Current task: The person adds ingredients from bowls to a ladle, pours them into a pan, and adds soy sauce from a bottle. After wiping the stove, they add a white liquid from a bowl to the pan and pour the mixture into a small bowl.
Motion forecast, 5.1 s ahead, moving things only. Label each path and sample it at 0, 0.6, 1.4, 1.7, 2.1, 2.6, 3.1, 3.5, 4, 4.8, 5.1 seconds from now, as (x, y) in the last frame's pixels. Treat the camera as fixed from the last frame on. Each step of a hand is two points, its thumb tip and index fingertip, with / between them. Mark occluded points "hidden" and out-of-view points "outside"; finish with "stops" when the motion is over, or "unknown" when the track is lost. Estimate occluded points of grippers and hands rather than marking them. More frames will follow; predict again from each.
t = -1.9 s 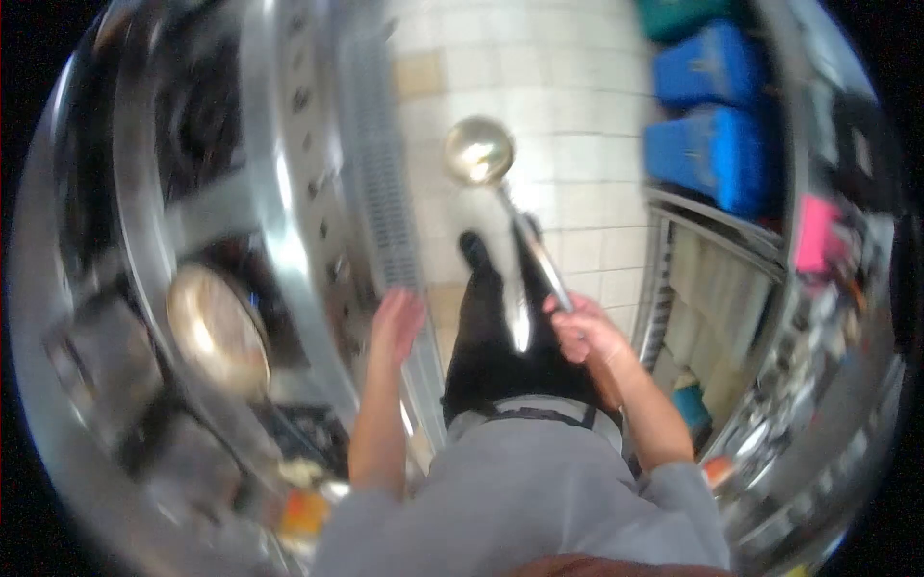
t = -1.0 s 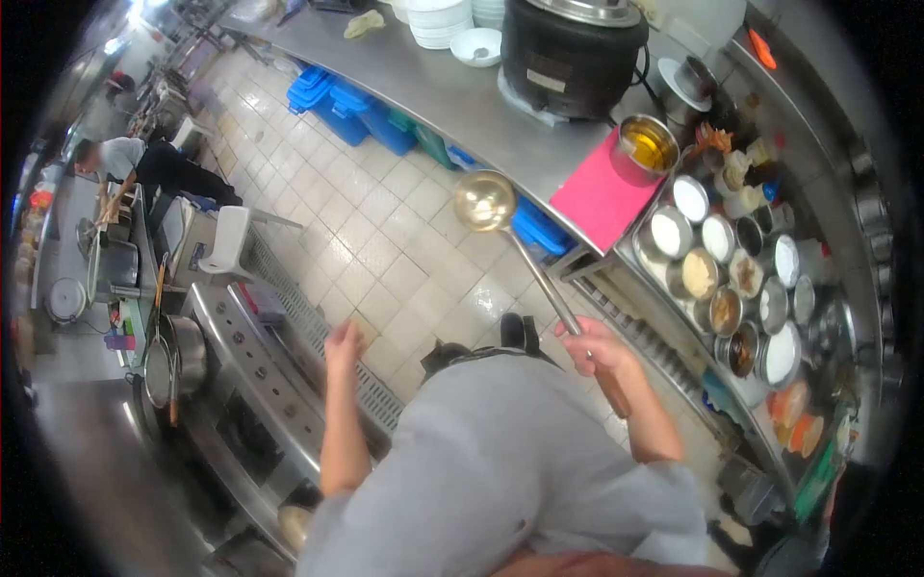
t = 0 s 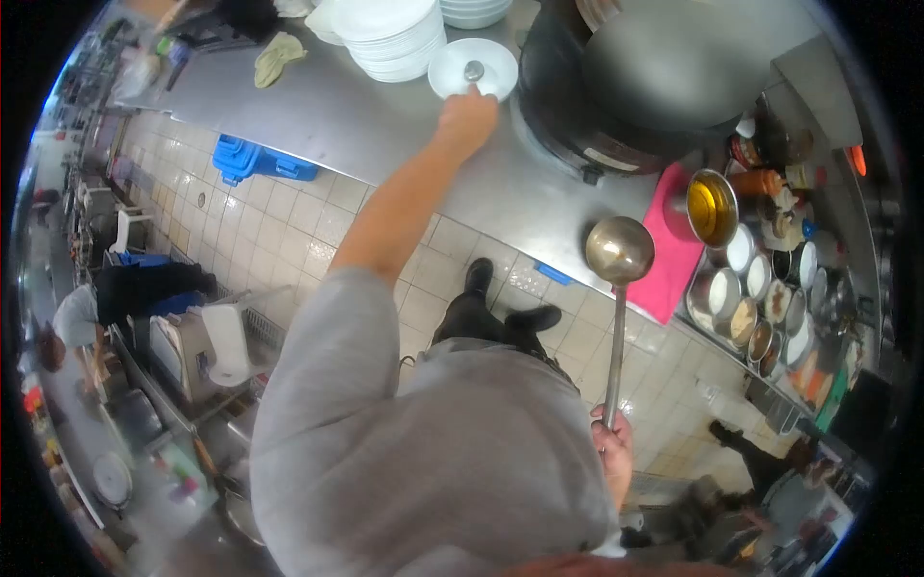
long steel ladle with wooden handle: (619, 314) (620, 313) (617, 304) (618, 307) (624, 301) (643, 291) (644, 303) (645, 300) (646, 301) (663, 326) (679, 375)
small white bowl: (474, 71) (472, 112) (472, 112) (471, 110) (395, 137) (398, 130) (466, 113) stops
small metal spoon: (474, 75) (441, 114) (414, 110) (467, 156) (382, 165) (415, 166) (438, 131) (373, 113) (378, 104) (420, 113) (420, 113)
left hand: (482, 118)/(481, 106) (417, 125)/(410, 106) (401, 126)/(396, 118) (461, 152)/(462, 133) (393, 178)/(387, 179) (405, 178)/(402, 167) (433, 153)/(432, 132) (361, 127)/(370, 110) (372, 117)/(375, 105) (385, 122)/(353, 94) (468, 121)/(408, 56)
right hand: (596, 429)/(597, 414) (591, 421)/(595, 408) (582, 415)/(588, 401) (581, 412)/(587, 400) (585, 408)/(592, 395) (595, 401)/(599, 388) (583, 405)/(591, 395) (583, 400)/(591, 389) (582, 400)/(589, 391) (597, 412)/(602, 399) (606, 436)/(611, 424)

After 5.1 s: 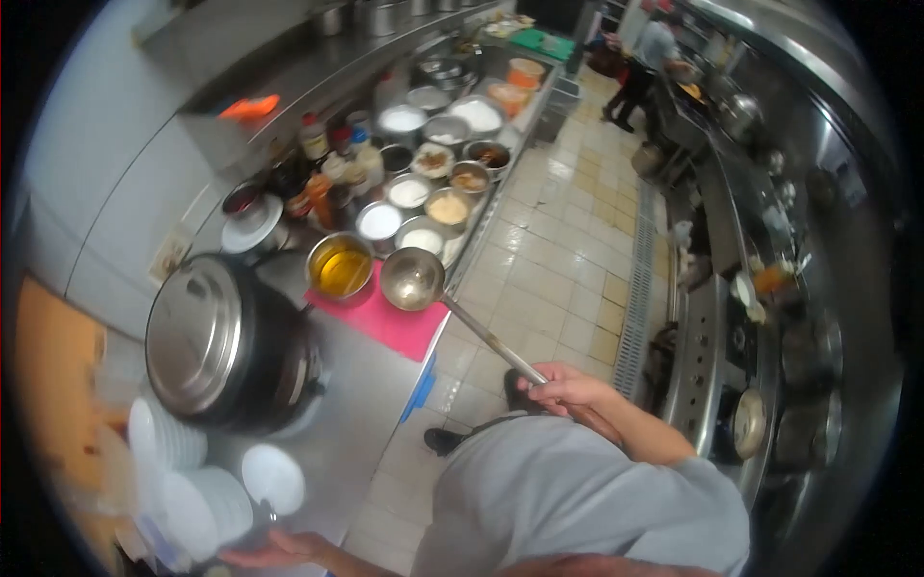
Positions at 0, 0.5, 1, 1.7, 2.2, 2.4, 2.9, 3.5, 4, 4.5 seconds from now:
long steel ladle with wooden handle: (474, 325) (642, 293) (718, 307) (763, 398) (768, 418) (769, 413) (769, 406) (762, 419) (756, 420) (766, 417)
metal bowl of white liquid: (744, 290) (744, 290) (744, 290) (744, 290) (744, 290) (744, 290) (745, 299) (770, 329) (784, 376) (785, 391)
left hand: (262, 528)/(225, 551) (549, 294)/(544, 256) (495, 338)/(497, 333) (670, 253)/(662, 251) (739, 286)/(728, 288) (746, 286)/(736, 287) (742, 291)/(738, 293) (770, 315)/(765, 316) (785, 360)/(781, 363) (788, 376)/(783, 382)
right hand: (534, 396)/(524, 389) (655, 353)/(648, 349) (709, 341)/(705, 338) (742, 401)/(740, 402) (748, 421)/(746, 422) (752, 412)/(749, 415) (758, 393)/(754, 398) (754, 405)/(749, 411) (751, 412)/(745, 414) (760, 409)/(755, 410)

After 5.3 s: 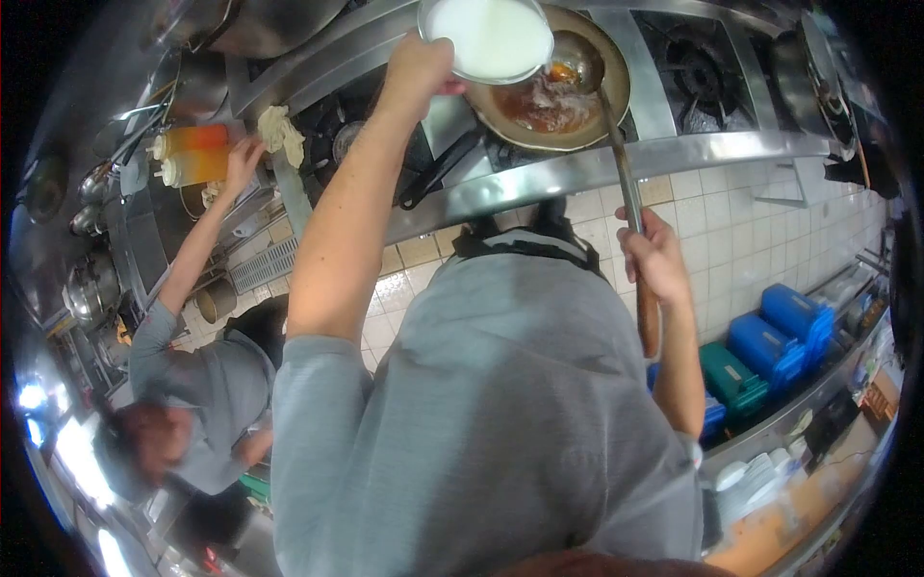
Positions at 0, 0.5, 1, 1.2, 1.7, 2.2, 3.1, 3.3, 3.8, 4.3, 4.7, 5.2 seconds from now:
long steel ladle with wooden handle: (619, 153) (584, 161) (626, 143) (632, 149) (582, 167) (597, 147) (622, 152) (596, 157) (591, 149) (629, 149) (587, 171) (616, 151)
metal bowl of white liquid: (485, 32) (474, 30) (470, 29) (477, 27) (480, 17) (459, 24) (486, 14) (483, 14) (456, 16) (452, 18) (451, 18) (436, 22)
left hand: (447, 52)/(448, 43) (438, 49)/(443, 44) (434, 47)/(437, 43) (437, 45)/(436, 37) (444, 41)/(441, 38) (425, 43)/(430, 34) (451, 25)/(443, 11) (447, 27)/(445, 17) (419, 34)/(422, 26) (413, 38)/(414, 36) (415, 39)/(417, 30) (399, 48)/(401, 40)
right hand: (625, 234)/(618, 216) (616, 232)/(596, 220) (631, 229)/(622, 205) (635, 230)/(627, 209) (609, 243)/(595, 224) (628, 227)/(610, 209) (631, 236)/(621, 215) (616, 236)/(602, 220) (616, 228)/(597, 211) (631, 230)/(623, 206) (608, 242)/(594, 227) (632, 249)/(618, 222)

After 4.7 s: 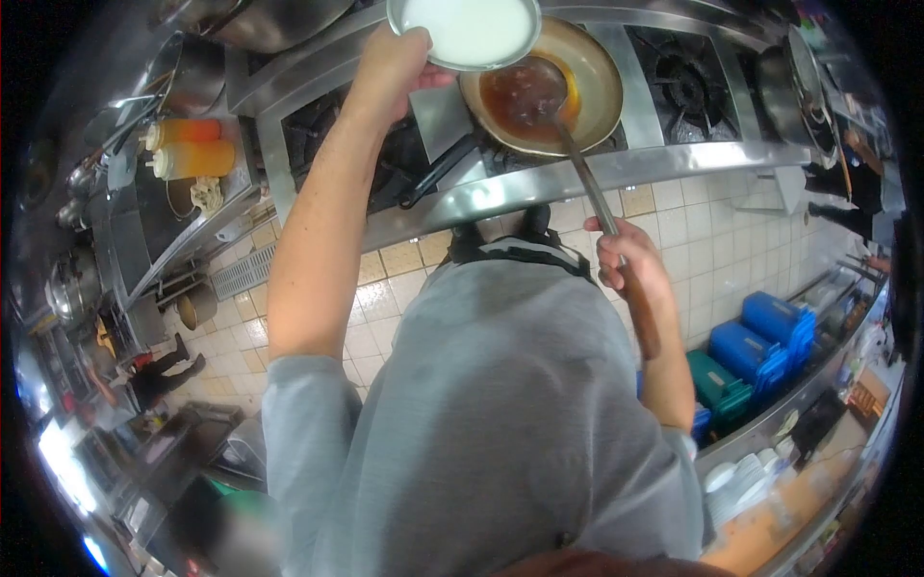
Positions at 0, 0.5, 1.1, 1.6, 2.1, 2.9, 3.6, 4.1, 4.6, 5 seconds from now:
long steel ladle with wooden handle: (585, 173) (613, 154) (597, 173) (589, 146) (626, 136) (619, 182) (578, 106) (568, 123) (587, 118) (604, 166)
metal bowl of white liquid: (465, 22) (450, 25) (393, 61) (334, 135) (387, 324) (496, 435) (314, 276) (268, 214) (276, 201) (276, 201)
left hand: (432, 38)/(430, 31) (415, 45)/(414, 40) (360, 97)/(362, 91) (310, 183)/(315, 166) (406, 377)/(398, 359) (524, 464)/(514, 448) (338, 315)/(336, 304) (274, 245)/(276, 237) (273, 228)/(281, 229) (453, 166)/(420, 135)
right hand: (605, 240)/(589, 226) (628, 246)/(613, 221) (617, 257)/(604, 238) (616, 244)/(597, 218) (679, 201)/(661, 181) (656, 232)/(640, 211) (648, 190)/(633, 172) (604, 234)/(601, 208) (597, 234)/(598, 207) (612, 242)/(609, 216)

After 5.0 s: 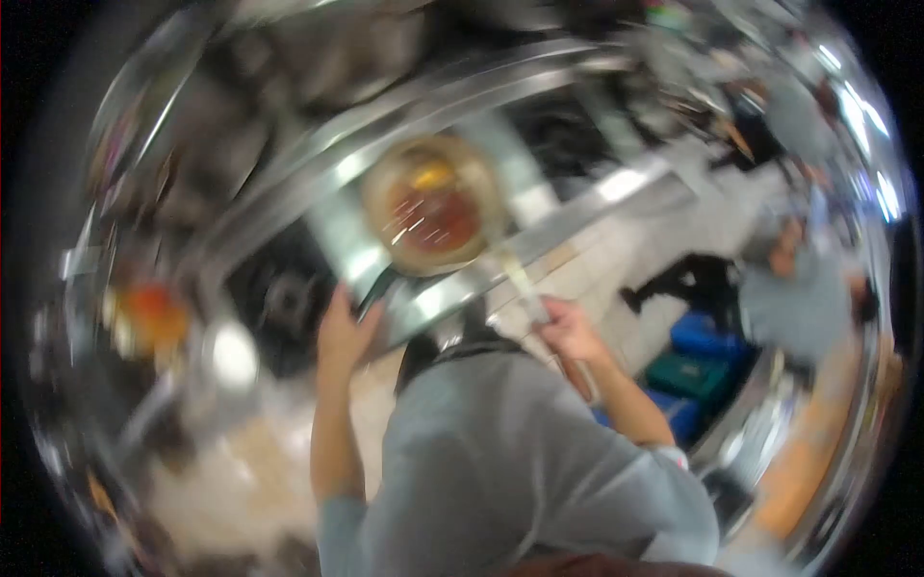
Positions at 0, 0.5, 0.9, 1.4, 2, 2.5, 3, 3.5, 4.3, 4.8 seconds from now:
long steel ladle with wooden handle: (508, 264) (542, 285) (639, 343) (722, 409) (754, 431) (754, 462) (747, 489) stops
frying pan with black handle: (432, 205) (441, 205) (537, 204) (702, 305) (757, 372) (770, 417) (772, 434) (775, 433) (774, 437) (774, 441)
left hand: (380, 308)/(344, 283) (402, 319)/(384, 317) (471, 313)/(464, 306) (678, 371)/(671, 363) (756, 374)/(751, 359) (775, 407)/(774, 392) (776, 428)/(780, 417) (782, 427)/(786, 416) stops
right hand: (533, 327)/(524, 305) (557, 375)/(550, 356) (619, 410)/(616, 387) (689, 462)/(692, 444) (732, 451)/(734, 443) (739, 467)/(739, 463) (733, 494)/(734, 490) (735, 491)/(736, 489) (733, 492)/(734, 488) (728, 492)/(729, 491)

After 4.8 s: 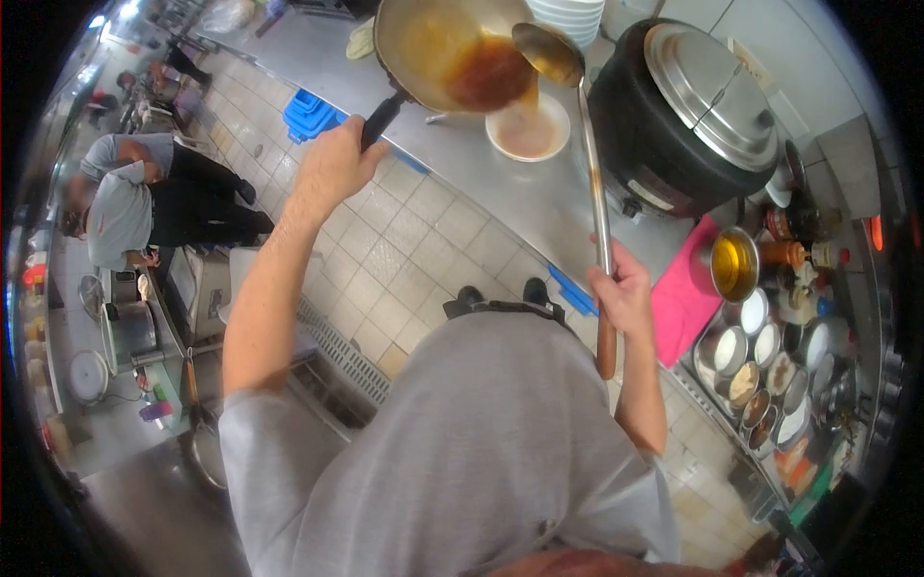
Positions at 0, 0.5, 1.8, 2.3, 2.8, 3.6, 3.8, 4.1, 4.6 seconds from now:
long steel ladle with wooden handle: (593, 173) (590, 169) (577, 139) (578, 192) (571, 163) outside outside outside outside
frying pan with black handle: (456, 45) (466, 46) (504, 44) (513, 48) (459, 55) (637, 509) (672, 533) (688, 541) outside
left hand: (385, 144)/(359, 143) (384, 140)/(364, 134) (398, 144)/(383, 135) (417, 146)/(403, 137) (383, 182)/(366, 177) (494, 495)/(497, 487) (556, 520)/(561, 513) (613, 537)/(621, 529) (669, 575)/(675, 568)
right hand: (591, 270)/(593, 242) (589, 266)/(594, 238) (590, 229)/(601, 194) (599, 289)/(608, 257) (529, 307)/(533, 274) outside outside outside outside

